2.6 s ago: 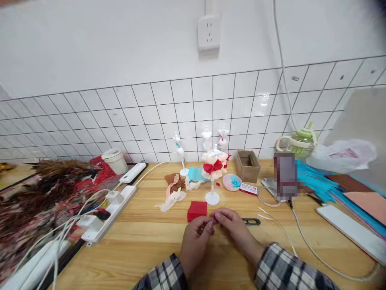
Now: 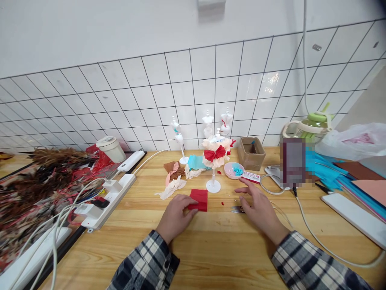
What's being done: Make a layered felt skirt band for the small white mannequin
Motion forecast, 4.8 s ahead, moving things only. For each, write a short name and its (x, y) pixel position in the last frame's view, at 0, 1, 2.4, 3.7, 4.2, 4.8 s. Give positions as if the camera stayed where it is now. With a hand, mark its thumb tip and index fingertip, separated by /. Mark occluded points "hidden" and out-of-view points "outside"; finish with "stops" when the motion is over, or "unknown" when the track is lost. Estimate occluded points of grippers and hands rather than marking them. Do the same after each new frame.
tiny red felt piece: hidden (218, 217) (219, 238) (216, 229) (216, 225) (218, 224)
left hand: (196, 209)/(198, 205) (216, 215)/(221, 222) (221, 238)/(223, 242) (215, 220)/(216, 225) (216, 219)/(218, 226) (218, 224)/(217, 227)
right hand: (243, 198)/(240, 179) (224, 216)/(226, 192) (220, 236)/(213, 214) (222, 229)/(219, 212) (219, 230)/(216, 215) (222, 226)/(218, 210)

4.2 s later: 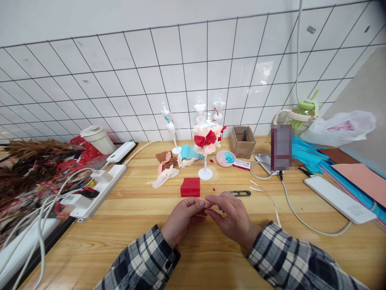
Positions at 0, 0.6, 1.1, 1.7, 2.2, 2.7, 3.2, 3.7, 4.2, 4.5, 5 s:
small white mannequin in cream dress with red bows: (207, 141) (207, 141) (207, 141) (207, 141) (207, 141) (207, 141) (207, 141) (206, 141) (207, 135) (216, 136) (220, 139)
tiny red felt piece: (205, 207) (208, 207) (208, 206) (208, 208) (208, 208) (208, 209) (207, 207) (226, 143) (235, 133) stops
left hand: (206, 202)/(207, 209) (207, 207)/(207, 210) (209, 208)/(210, 206) (208, 206)/(211, 208) (207, 207)/(208, 212) (209, 207)/(209, 215) (209, 205)/(210, 216) (209, 170)/(199, 158) (211, 172)/(210, 168) (217, 177)/(217, 173) (219, 179)/(220, 175)
right hand: (209, 212)/(205, 198) (211, 208)/(208, 194) (213, 206)/(207, 196) (210, 205)/(212, 196) (211, 209)/(211, 196) (210, 210)/(213, 197) (210, 208)/(215, 202) (230, 146)/(240, 142) (240, 136)/(246, 132) stops

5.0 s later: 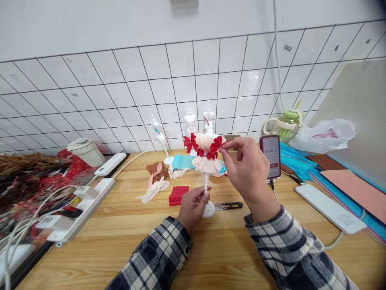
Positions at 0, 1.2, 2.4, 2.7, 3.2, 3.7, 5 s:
small white mannequin in cream dress with red bows: (207, 153) (209, 153) (204, 151) (210, 154) (212, 155) (210, 155) (193, 155)
left hand: (209, 194)/(211, 189) (209, 195)/(212, 191) (208, 192)/(210, 188) (210, 196)/(212, 191) (210, 197)/(213, 198) (208, 193)/(211, 189) (199, 182)/(200, 180)
right hand: (227, 150)/(228, 147) (227, 151)/(228, 142) (230, 151)/(229, 145) (228, 151)/(229, 143) (231, 150)/(232, 143) (227, 156)/(225, 144) (223, 197)/(215, 191)

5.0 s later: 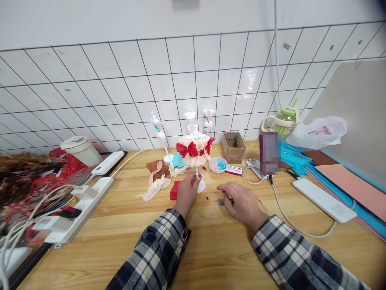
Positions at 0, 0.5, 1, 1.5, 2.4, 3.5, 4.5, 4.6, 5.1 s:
short white tape strip: hidden hidden hidden (248, 195) (224, 190) hidden hidden hidden hidden
left hand: (201, 178)/(201, 176) (186, 186)/(186, 182) (189, 206)/(189, 200) (190, 204)/(192, 204) (195, 204)/(202, 204) (205, 219)/(209, 224) (207, 220)/(211, 215) stops
right hand: (226, 192)/(217, 187) (229, 189)/(224, 187) (227, 202)/(226, 193) (249, 185)/(257, 190) (235, 190)/(231, 188) (208, 219)/(210, 220) (243, 186)/(247, 185) (242, 186)/(247, 186) (245, 188)/(249, 187)

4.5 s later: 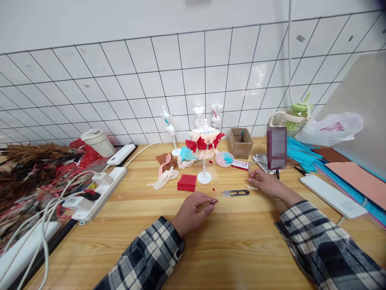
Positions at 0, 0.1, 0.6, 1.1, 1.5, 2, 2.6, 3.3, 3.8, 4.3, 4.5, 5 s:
short white tape strip: hidden hidden hidden (212, 197) (214, 189) hidden hidden hidden (210, 198) (211, 202) stops
left hand: (213, 206)/(217, 203) (213, 207)/(217, 203) (214, 208)/(218, 205) (211, 203)/(219, 195) (204, 209)/(218, 189) (218, 206)/(218, 210) (211, 203)/(214, 208) (208, 202)/(212, 205) (209, 199)/(212, 210) (210, 205)/(213, 211) stops
right hand: (248, 180)/(252, 180) (248, 180)/(252, 180) (250, 182)/(254, 181) (247, 177)/(255, 172) (217, 201)/(214, 195) (227, 186)/(228, 190) (215, 200)/(209, 202) (213, 204)/(208, 204) (216, 201)/(210, 194) (216, 203)/(213, 204) stops

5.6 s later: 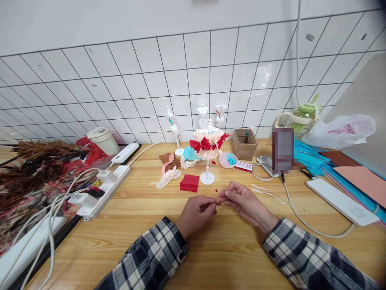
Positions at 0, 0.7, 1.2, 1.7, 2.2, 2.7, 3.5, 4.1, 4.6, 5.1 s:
left hand: (215, 206)/(221, 209) (215, 200)/(214, 202) (216, 196)/(213, 203) (217, 199)/(217, 205) (218, 199)/(219, 203) (218, 199)/(219, 203) (219, 200)/(220, 205) (214, 195)/(217, 196) (214, 202)/(217, 203) (216, 202)/(218, 203)
right hand: (225, 193)/(229, 194) (221, 183)/(224, 184) (250, 136)/(250, 134) (251, 140)/(251, 138) (251, 166)/(250, 165) (252, 160)/(252, 161) (253, 144)/(250, 138) (245, 179)/(239, 183) (217, 192)/(214, 194) (216, 197)/(215, 196)

